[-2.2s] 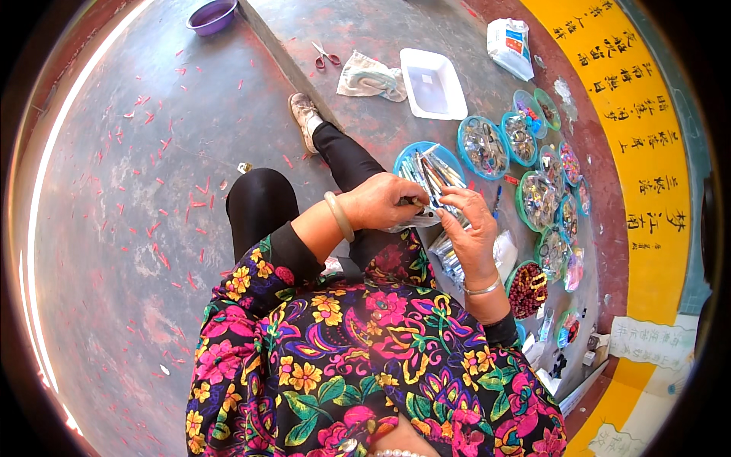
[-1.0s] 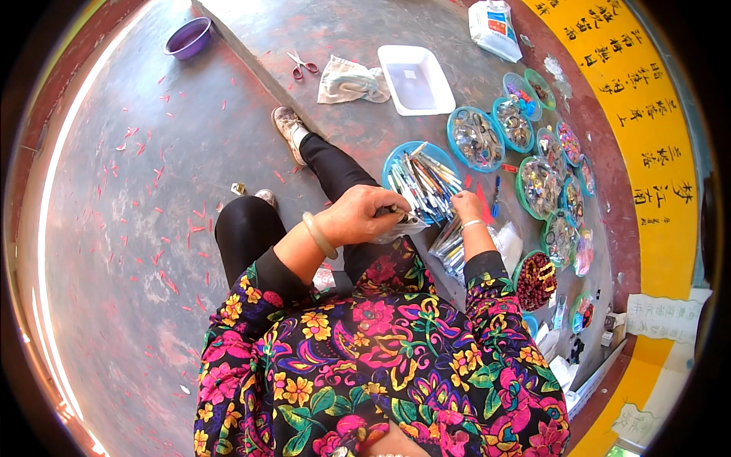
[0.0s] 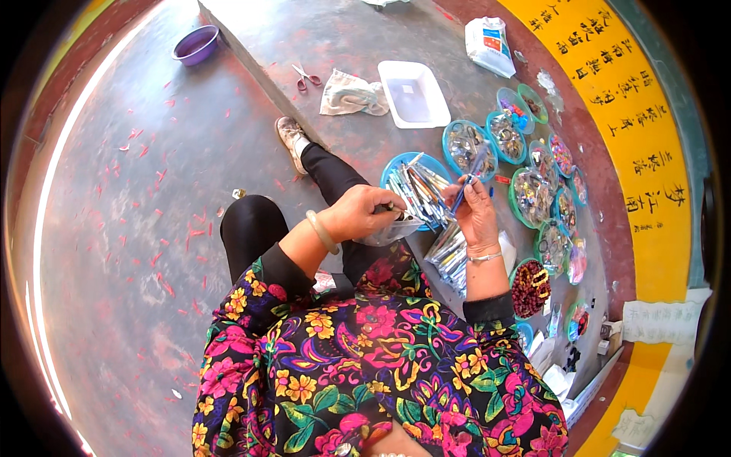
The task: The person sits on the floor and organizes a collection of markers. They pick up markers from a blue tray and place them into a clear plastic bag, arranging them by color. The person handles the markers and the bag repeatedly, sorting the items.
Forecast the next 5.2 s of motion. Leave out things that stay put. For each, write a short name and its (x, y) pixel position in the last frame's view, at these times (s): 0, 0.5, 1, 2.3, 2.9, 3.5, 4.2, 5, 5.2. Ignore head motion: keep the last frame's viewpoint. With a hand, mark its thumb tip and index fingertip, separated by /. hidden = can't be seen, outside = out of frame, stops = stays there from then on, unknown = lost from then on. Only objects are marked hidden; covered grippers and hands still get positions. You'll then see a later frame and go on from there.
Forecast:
blue marker with clear cap: (468, 181) (470, 192) (424, 205) hidden hidden hidden hidden hidden hidden
blue marker with clear cap: hidden hidden hidden hidden hidden (460, 214) (461, 193) (421, 205) (409, 210)
left hand: (394, 215)/(403, 210) (394, 229)/(406, 213) (395, 229)/(407, 208) (394, 215)/(404, 209) (391, 216)/(402, 210) (393, 217)/(402, 212) (395, 214)/(404, 212) (390, 232)/(407, 210) (391, 229)/(408, 205)
right hand: (465, 189)/(460, 181) (460, 201)/(513, 153) (421, 214)/(445, 175) (457, 219)/(459, 213) (444, 205)/(445, 202) (469, 221)/(466, 219) (473, 185)/(481, 164) (435, 200)/(445, 179) (417, 204)/(422, 192)

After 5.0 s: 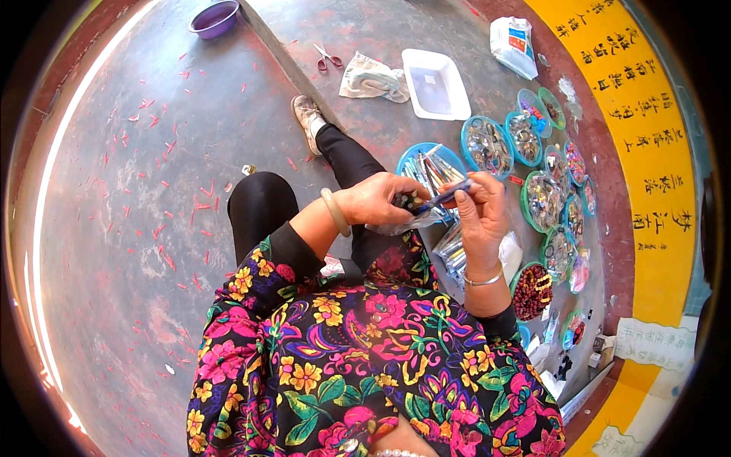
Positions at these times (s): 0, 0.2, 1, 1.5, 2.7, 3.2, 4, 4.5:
blue marker with clear cap: (442, 197) (428, 201) hidden hidden hidden hidden hidden hidden
blue marker with clear cap: hidden hidden hidden hidden (471, 248) (421, 255) (508, 208) (442, 200)
left hand: (406, 221)/(425, 200) (408, 218)/(426, 195) (415, 208)/(424, 198) (414, 211)/(427, 206) (413, 201)/(422, 198) (414, 200)/(423, 196) (410, 223)/(429, 200) (415, 226)/(433, 196)
right hand: (457, 193)/(469, 173) (437, 195)/(443, 184) (495, 189)/(489, 184) (456, 221)/(459, 221) (504, 221)/(497, 224) (427, 255)/(419, 248) (501, 210)/(539, 184) (439, 205)/(448, 187)

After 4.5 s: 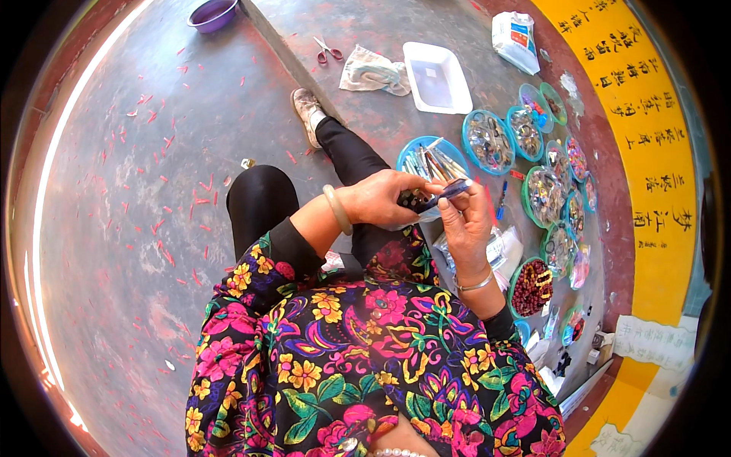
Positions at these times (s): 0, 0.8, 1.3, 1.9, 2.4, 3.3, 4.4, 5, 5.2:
black marker: hidden hidden hidden (504, 191) (500, 196) (458, 192) hidden hidden hidden
left hand: (415, 220)/(434, 189) (417, 209)/(429, 194) (414, 206)/(425, 193) (415, 206)/(427, 193) (412, 205)/(427, 190) (414, 220)/(430, 193) (421, 203)/(428, 191) (416, 233)/(434, 195) (413, 234)/(431, 202)
right hand: (441, 199)/(449, 181) (462, 205)/(463, 200) (443, 218)/(447, 220) (500, 220)/(496, 214) (480, 208)/(480, 192) (453, 199)/(489, 162) (441, 216)/(443, 216) (448, 224)/(447, 221) (447, 227)/(446, 222)

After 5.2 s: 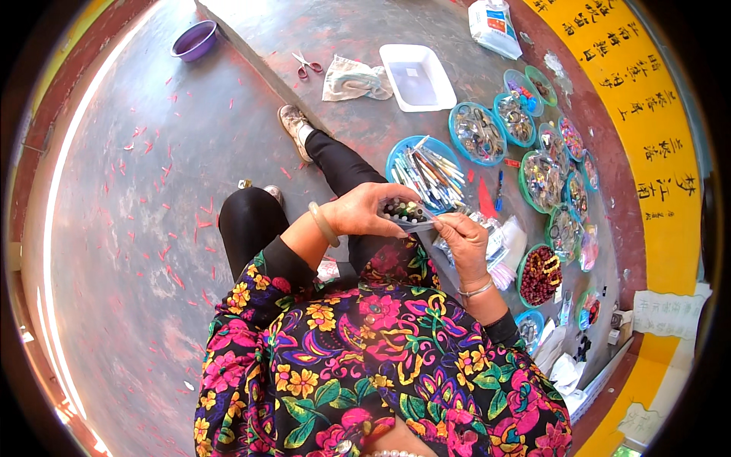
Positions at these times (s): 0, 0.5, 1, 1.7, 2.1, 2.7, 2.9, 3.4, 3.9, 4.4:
cream white marker: hidden hidden hidden hidden hidden (463, 167) (476, 189) (480, 200) (428, 203) hidden
left hand: (400, 236)/(416, 202) (400, 226)/(405, 211) (406, 223)/(408, 212) (409, 220)/(409, 213) (411, 217)/(412, 207) (413, 212)/(414, 206) (410, 212)/(411, 206) (413, 208)/(416, 201) (413, 203)/(415, 195) (411, 200)/(411, 194)
right hand: (436, 225)/(435, 220) (419, 231)/(420, 224) (428, 227)/(430, 223) (458, 175)/(458, 168) (419, 151)/(418, 151) (458, 183)/(460, 176) (477, 186)/(465, 186) (482, 199)/(533, 165) (439, 204)/(444, 184) (466, 193)/(464, 182)

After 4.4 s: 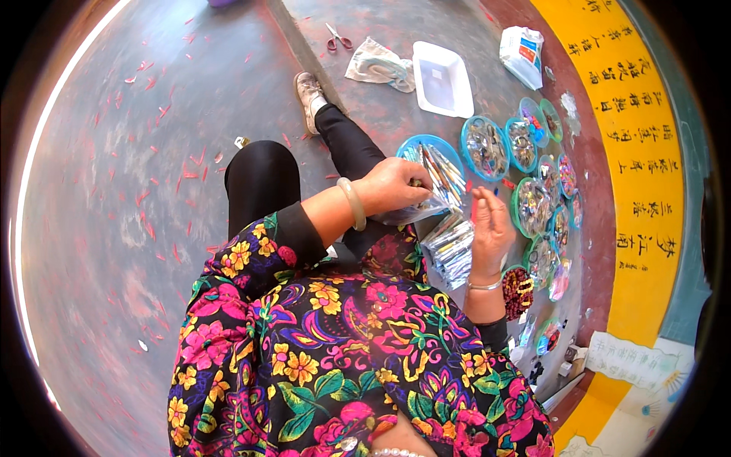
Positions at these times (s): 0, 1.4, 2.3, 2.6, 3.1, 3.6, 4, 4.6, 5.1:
beige and white marker: hidden (477, 202) (429, 169) (497, 193) (455, 208) hidden hidden hidden hidden
left hand: (427, 194)/(427, 188) (424, 205)/(427, 196) (418, 216)/(437, 198) (421, 217)/(440, 195) (424, 214)/(433, 199) (424, 205)/(432, 198) (426, 217)/(434, 202) (420, 209)/(428, 203) (422, 206)/(431, 201)
right hand: (480, 200)/(480, 190) (500, 224)/(498, 221) (433, 173)/(433, 162) (513, 190)/(520, 177) (467, 209)/(474, 199) (454, 205)/(458, 200) (448, 211)/(447, 218) (453, 209)/(457, 208) (451, 208)/(453, 205)

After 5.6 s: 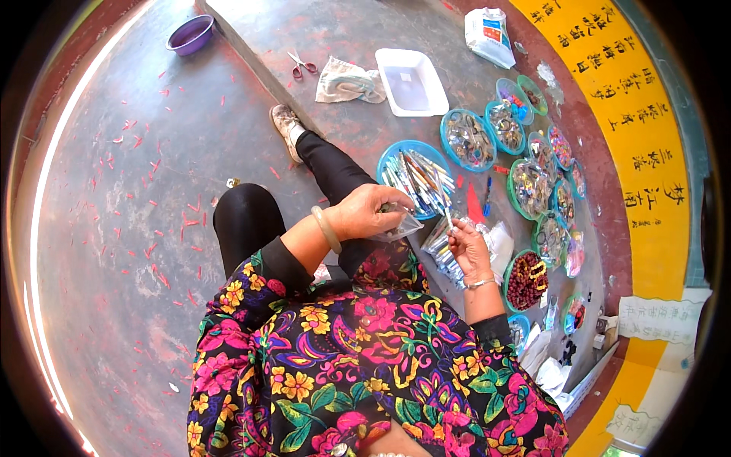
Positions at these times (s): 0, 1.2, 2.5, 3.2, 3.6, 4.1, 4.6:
clear pen with blue ends: (447, 213) (460, 196) hidden hidden hidden hidden hidden
pale blue and white marker: hidden hidden hidden hidden (425, 206) (447, 195) (446, 203)
right hand: (456, 228)/(452, 221) (484, 186)/(488, 167) (431, 205)/(431, 212) (413, 205)/(417, 206) (433, 207)/(432, 211) (473, 207)/(471, 201) (487, 205)/(488, 191)

